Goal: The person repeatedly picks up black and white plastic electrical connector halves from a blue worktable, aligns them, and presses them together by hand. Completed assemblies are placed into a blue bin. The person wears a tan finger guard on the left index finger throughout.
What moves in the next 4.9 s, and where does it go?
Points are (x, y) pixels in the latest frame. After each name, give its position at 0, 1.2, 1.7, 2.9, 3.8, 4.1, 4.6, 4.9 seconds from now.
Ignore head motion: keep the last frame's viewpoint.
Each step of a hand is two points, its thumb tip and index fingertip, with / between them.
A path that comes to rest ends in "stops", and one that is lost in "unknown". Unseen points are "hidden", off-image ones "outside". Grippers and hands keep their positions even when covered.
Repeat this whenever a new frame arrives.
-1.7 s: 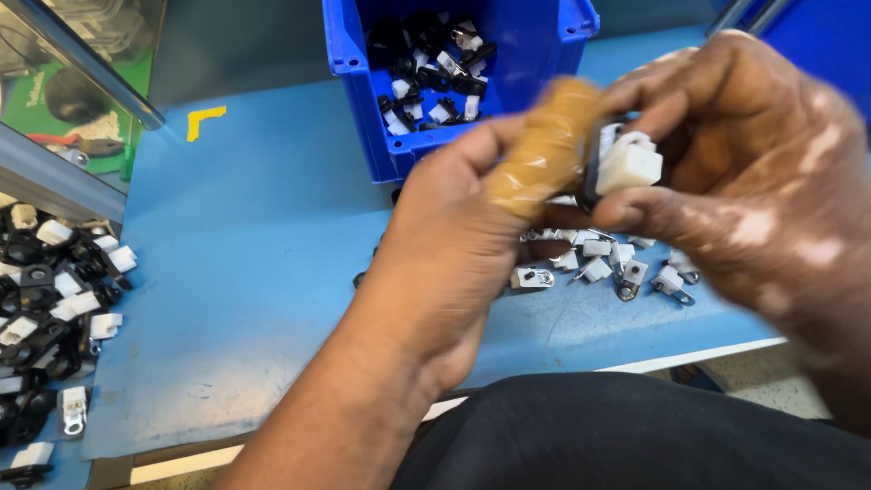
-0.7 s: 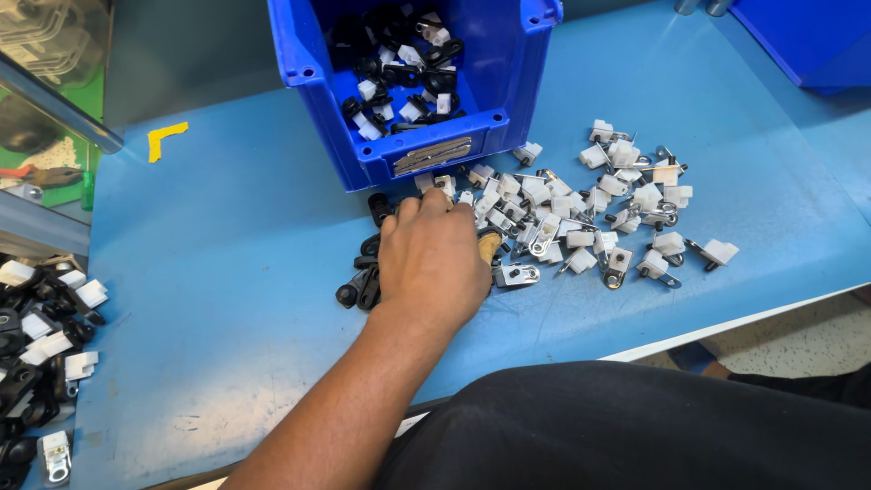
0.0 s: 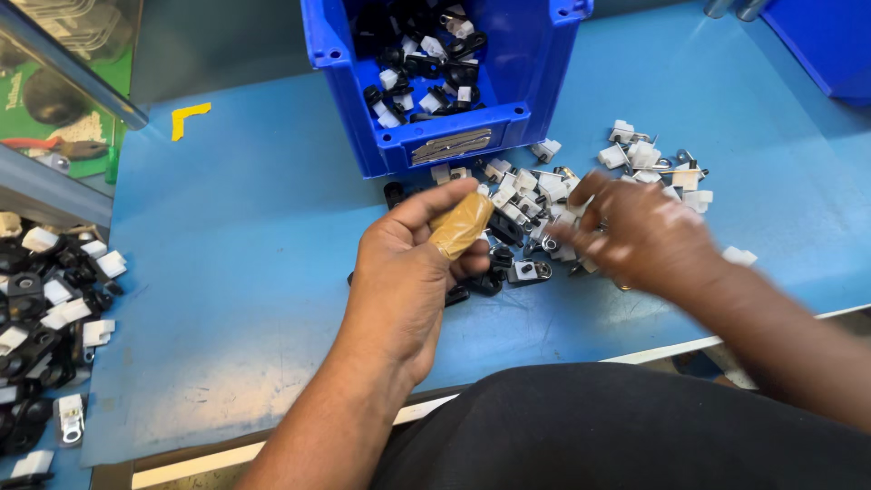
white connector with metal tab: hidden (590, 93) (603, 102) (607, 74) (578, 147) (600, 137) (602, 157) (587, 134)
black connector cover: (472, 245) (532, 91) (553, 184) (557, 112) (562, 114) (569, 121) (595, 92) (559, 113)
left hand: (474, 217)/(477, 194) (564, 117)/(544, 31) (535, 134)/(520, 73) (511, 108)/(471, 45) (528, 83)/(514, 3) (503, 147)/(499, 94) (538, 173)/(511, 83) (514, 122)/(500, 22)
right hand: (550, 237)/(585, 209) (586, 133)/(596, 60) (599, 145)/(660, 60) (595, 117)/(594, 57) (538, 203)/(609, 104) (568, 196)/(617, 85) (546, 218)/(620, 83) (553, 196)/(613, 101)

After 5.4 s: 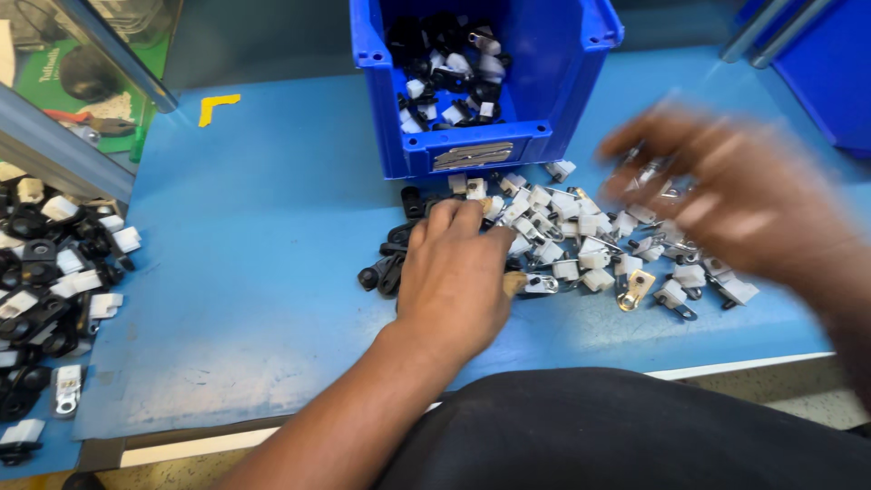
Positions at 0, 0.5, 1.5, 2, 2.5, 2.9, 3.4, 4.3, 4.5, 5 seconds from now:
white connector with metal tab: hidden (591, 227) (636, 148) (624, 88) (609, 117) (659, 100) (691, 100) (654, 150) (648, 169) (600, 238)
black connector cover: hidden (492, 252) (591, 166) (587, 117) (568, 187) (595, 141) (614, 130) (652, 107) (642, 134) (576, 224)
left hand: (518, 274)/(514, 235) (485, 238)/(501, 206) (551, 157)/(579, 172) (639, 101)/outside (563, 115)/(561, 72) (564, 132)/(550, 102) (593, 100)/(572, 45) (597, 159)/(599, 78) (574, 172)/(594, 85) (501, 250)/(504, 230)
right hand: (610, 141)/(589, 141) (607, 218)/(591, 207) (647, 154)/(668, 117) (630, 98)/(623, 67) (604, 156)/(647, 92) (632, 130)/(680, 67) (630, 95)/(643, 85) (615, 195)/(711, 99) (610, 212)/(690, 140) (603, 268)/(595, 206)

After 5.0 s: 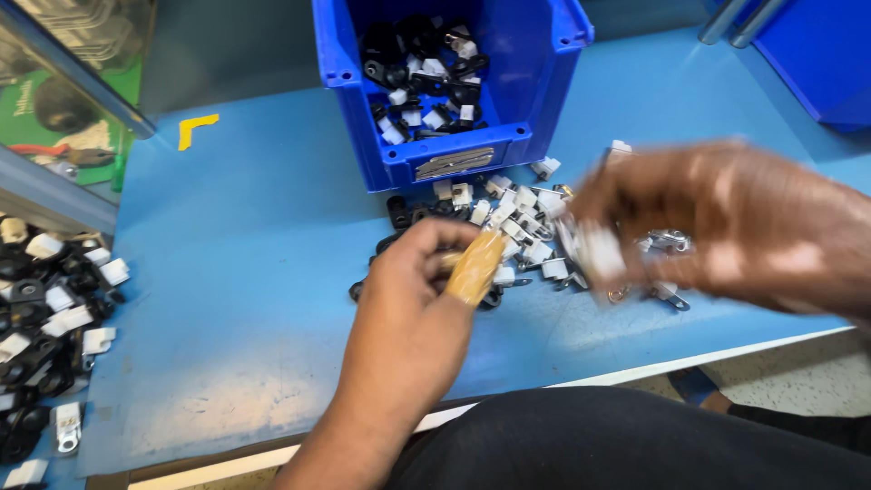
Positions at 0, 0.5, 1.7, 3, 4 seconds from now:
white connector with metal tab: (508, 276) (518, 281) (612, 190) (628, 108) (711, 111)
black connector cover: hidden hidden (571, 205) (575, 96) hidden
left hand: (496, 267)/(499, 245) (461, 283)/(464, 260) (537, 183)/(564, 206) (576, 147)/(550, 60) (606, 153)/(573, 79)
right hand: (600, 282)/(590, 219) (540, 306)/(514, 265) (623, 223)/(631, 178) (619, 153)/(646, 68) (656, 135)/(671, 102)

